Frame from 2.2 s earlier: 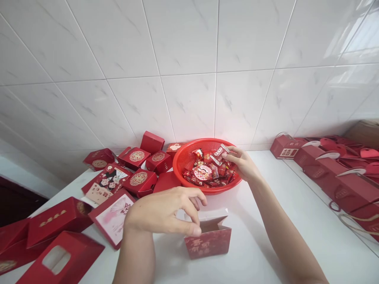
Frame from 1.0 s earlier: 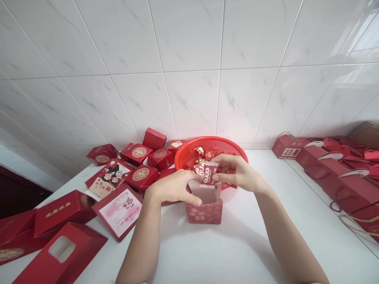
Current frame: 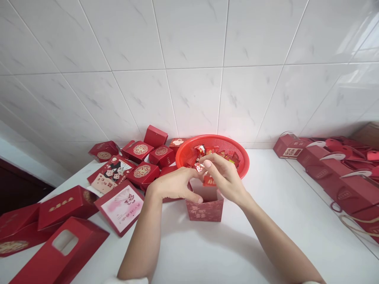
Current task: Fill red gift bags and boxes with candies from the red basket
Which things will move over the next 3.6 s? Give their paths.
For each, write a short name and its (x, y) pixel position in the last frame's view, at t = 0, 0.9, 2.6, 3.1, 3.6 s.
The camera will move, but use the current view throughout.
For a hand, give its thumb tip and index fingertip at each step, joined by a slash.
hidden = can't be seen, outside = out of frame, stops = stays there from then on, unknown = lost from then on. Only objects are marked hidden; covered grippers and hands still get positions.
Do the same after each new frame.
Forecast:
red patterned gift bag with gold characters: (205, 205) (216, 185) outside hidden hidden
left hand: (201, 202)/(206, 186) (203, 167)/(209, 155) (223, 173)/(222, 170) (223, 174)/(222, 171) (219, 175)/(220, 173)
right hand: (205, 162)/(200, 168) (222, 164)/(218, 155) outside unknown

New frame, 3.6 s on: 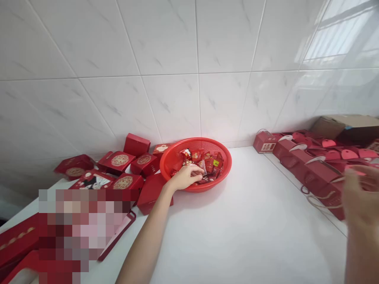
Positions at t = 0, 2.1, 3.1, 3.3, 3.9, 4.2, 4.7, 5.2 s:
plain red gift bag with oblong window: hidden outside (175, 259) (179, 257) (179, 247) (184, 244) (198, 226) (198, 226)
left hand: (204, 177)/(206, 175) outside/(134, 264) (168, 246)/(175, 220) (169, 227)/(178, 222) (172, 212)/(175, 208) (178, 205)/(181, 206) (185, 176)/(189, 180) (191, 189)/(196, 172)
right hand: (344, 164)/(349, 162) (188, 271)/(186, 242) (196, 244)/(198, 226) (201, 236)/(204, 208) (193, 208)/(202, 221) (208, 174)/(209, 181) (203, 174)/(201, 158) (209, 176)/(204, 166)

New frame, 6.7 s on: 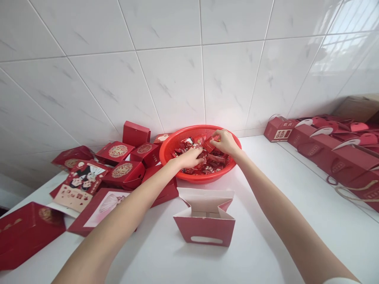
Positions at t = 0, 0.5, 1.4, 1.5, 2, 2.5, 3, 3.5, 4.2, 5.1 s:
pink and orange candy packet: hidden hidden (209, 146) (209, 146) (211, 156) (212, 156) (214, 157) (212, 148) (213, 142) (208, 135)
left hand: (203, 159)/(203, 159) (202, 152)/(201, 140) (203, 176)/(217, 168) (205, 172)/(210, 171) (206, 149)/(205, 152) (201, 155)/(205, 141) (196, 153)/(200, 141) (204, 172)/(213, 165) (214, 173)/(219, 169) (204, 131)/(204, 140)
right hand: (211, 142)/(211, 141) (213, 168)/(213, 162) (215, 145)/(215, 146) (214, 145)/(215, 146) (205, 139)/(212, 147) (208, 145)/(210, 147) (214, 153)/(213, 152) (215, 143)/(214, 143) (216, 137)/(214, 137) (211, 138)/(212, 138)

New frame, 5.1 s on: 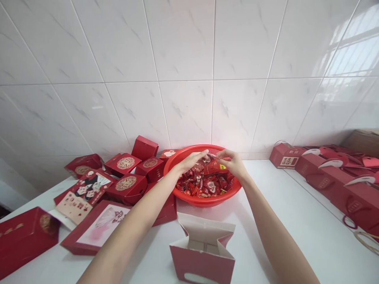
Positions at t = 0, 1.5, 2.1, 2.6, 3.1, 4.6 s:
pink and orange candy packet: (213, 156) (216, 172) (223, 182) stops
bunch of red wrapped candies: hidden (209, 156) (221, 159) stops
left hand: (210, 153)/(209, 161) (210, 157)/(211, 156) (196, 163)/(197, 162) (197, 170)/(196, 167) (205, 154)/(203, 157) (196, 180)/(196, 174)
right hand: (216, 160)/(217, 159) (210, 170)/(213, 166) (218, 159)/(226, 160) (218, 160)/(225, 161) (218, 158)/(224, 158) (217, 161)/(221, 158)

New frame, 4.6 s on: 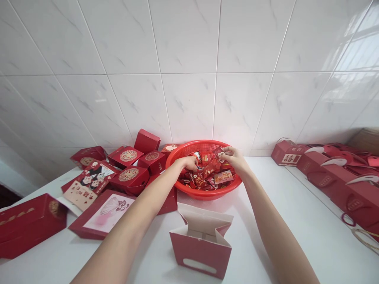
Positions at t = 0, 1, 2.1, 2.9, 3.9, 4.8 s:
bunch of red wrapped candies: (220, 155) (213, 155) (220, 156) (220, 156) (211, 158) (213, 159)
left hand: (196, 174)/(197, 168) (206, 160)/(210, 153) (206, 171)/(204, 169) (199, 187)/(204, 180) (211, 157)/(207, 151) (207, 157)/(210, 151)

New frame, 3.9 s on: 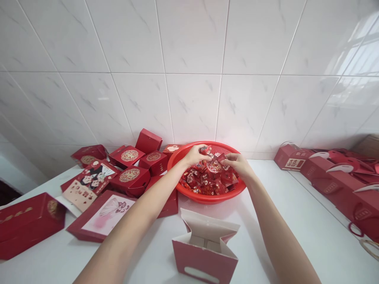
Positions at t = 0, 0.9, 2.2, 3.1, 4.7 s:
left hand: (214, 160)/(210, 153) (210, 160)/(213, 154) (216, 164)/(213, 160) (215, 159)/(211, 156) (217, 162)/(213, 165)
right hand: (220, 161)/(222, 161) (222, 160)/(221, 160) (222, 158)/(226, 158) (221, 157)/(226, 157) (221, 157)/(223, 154)

